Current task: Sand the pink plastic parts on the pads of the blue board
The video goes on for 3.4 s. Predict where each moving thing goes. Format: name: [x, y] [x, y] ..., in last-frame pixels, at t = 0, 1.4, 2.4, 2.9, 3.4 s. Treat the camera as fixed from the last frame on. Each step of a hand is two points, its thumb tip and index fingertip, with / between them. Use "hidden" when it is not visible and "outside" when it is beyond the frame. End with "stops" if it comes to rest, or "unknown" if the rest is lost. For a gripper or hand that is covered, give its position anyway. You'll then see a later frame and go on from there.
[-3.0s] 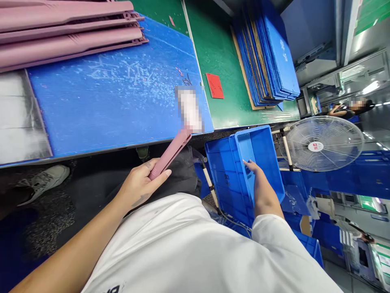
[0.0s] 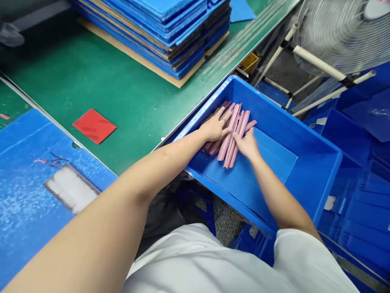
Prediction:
bunch of pink plastic parts: [230, 133] [230, 140] [215, 149] [213, 150] [216, 147]

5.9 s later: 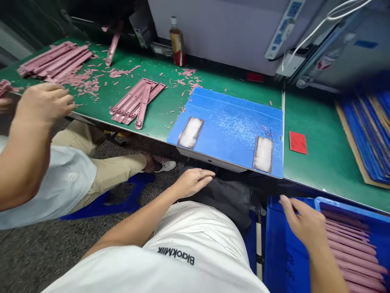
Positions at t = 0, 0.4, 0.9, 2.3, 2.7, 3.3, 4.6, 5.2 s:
worn grey sanding pad: [191, 133] [194, 132] [191, 130] [189, 139] [191, 141] hidden hidden hidden
worn grey sanding pad: [263, 154] [266, 154] [275, 154] [274, 166] [266, 165] [265, 162] [262, 197] hidden
left hand: [211, 175]/[217, 173] [201, 123]/[204, 119] [196, 115]/[196, 119] [190, 140]/[190, 139] [191, 142]/[192, 141] unknown

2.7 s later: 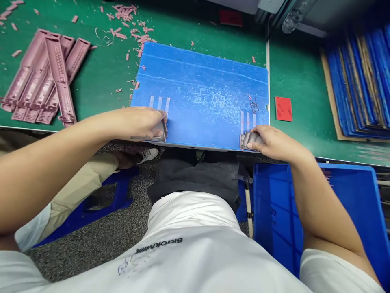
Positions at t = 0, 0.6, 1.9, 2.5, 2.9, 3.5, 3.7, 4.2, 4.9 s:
worn grey sanding pad: [250, 141] [249, 140] [251, 169] hidden hidden hidden hidden hidden hidden
right hand: [248, 143]/[249, 137] [248, 143]/[251, 139] [246, 167]/[250, 166] [251, 173]/[243, 174] [234, 122]/[240, 104] [246, 114]/[257, 102] [234, 123]/[235, 109] [233, 115]/[239, 97] [248, 142]/[248, 142]

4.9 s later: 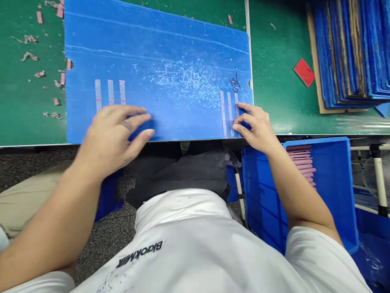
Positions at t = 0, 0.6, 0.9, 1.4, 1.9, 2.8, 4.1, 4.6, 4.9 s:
white tape backing strip: [230, 114] [230, 114] [230, 114] [229, 111] [235, 112] [190, 131] [191, 134] stops
left hand: [153, 132]/[153, 118] [207, 134]/[212, 129] [207, 133]/[211, 129] [207, 133]/[211, 130] [238, 111]/[238, 109] [194, 119]/[193, 127] [193, 123]/[193, 127] [194, 124]/[195, 129] [194, 124]/[195, 130]
right hand: [232, 128]/[232, 127] [231, 134]/[234, 139] [236, 132]/[235, 134] [232, 134]/[236, 139] [238, 111]/[242, 118] [243, 137]/[243, 142] [242, 137]/[243, 139] [250, 130]/[249, 133] [243, 137]/[245, 140]

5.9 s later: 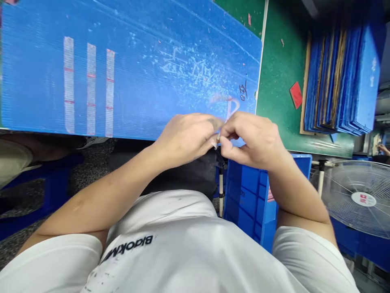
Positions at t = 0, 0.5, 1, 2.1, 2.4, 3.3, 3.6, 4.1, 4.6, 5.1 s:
white tape backing strip: [214, 143] [207, 148] [201, 144] [203, 164] [147, 173] [52, 182] [45, 177] [11, 178] [8, 173] outside
white tape backing strip: [227, 103] [217, 130] [206, 117] hidden hidden hidden hidden hidden hidden hidden
white tape backing strip: [229, 111] [229, 111] [229, 111] [267, 117] hidden hidden hidden hidden hidden hidden
white tape backing strip: [69, 85] [69, 85] [69, 85] [69, 85] [69, 85] [69, 85] [69, 85] [69, 85] [59, 77] [54, 71]
left hand: [221, 135]/[220, 121] [215, 135]/[209, 142] [203, 127]/[199, 136] [208, 144]/[201, 154] [153, 152]/[145, 161] [36, 162]/[68, 175] [25, 158]/[60, 172] outside/[31, 171] outside/[24, 163] [28, 105]/outside
right hand: [230, 133]/[230, 136] [233, 138]/[232, 141] [228, 146]/[229, 151] [218, 137]/[220, 143] [148, 152]/[160, 156] [73, 118]/[93, 115] [84, 118]/[97, 113] [76, 123]/[95, 130] [87, 125]/[102, 132] [37, 48]/[49, 53]

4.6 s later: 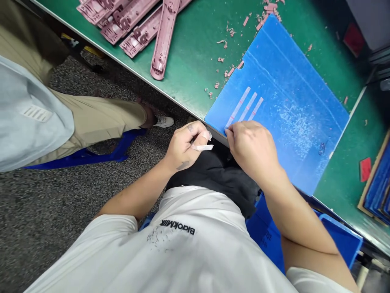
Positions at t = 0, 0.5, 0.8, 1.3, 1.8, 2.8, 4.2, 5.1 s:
white tape backing strip: [204, 147] [201, 134] [200, 125] [205, 142] [206, 145] [208, 144] [232, 122] [224, 119]
white tape backing strip: [238, 107] [259, 113] [207, 111] [195, 127] [197, 132] [198, 131] hidden hidden
white tape backing strip: [248, 107] [248, 107] [248, 107] [248, 107] [248, 107] [248, 107] [240, 116] [231, 118]
left hand: [210, 132]/[203, 143] [259, 130]/[246, 112] [218, 114]/[210, 123] [208, 130]/[203, 141] [211, 133]/[206, 143] [213, 134]/[204, 144] [238, 107]/[237, 103] [230, 110]/[230, 108]
right hand: [228, 134]/[228, 139] [278, 111]/[277, 112] [239, 127]/[246, 132] [231, 133]/[237, 133] [231, 133]/[237, 134] [234, 132]/[237, 136] [249, 104]/[245, 108] [247, 104]/[245, 109]

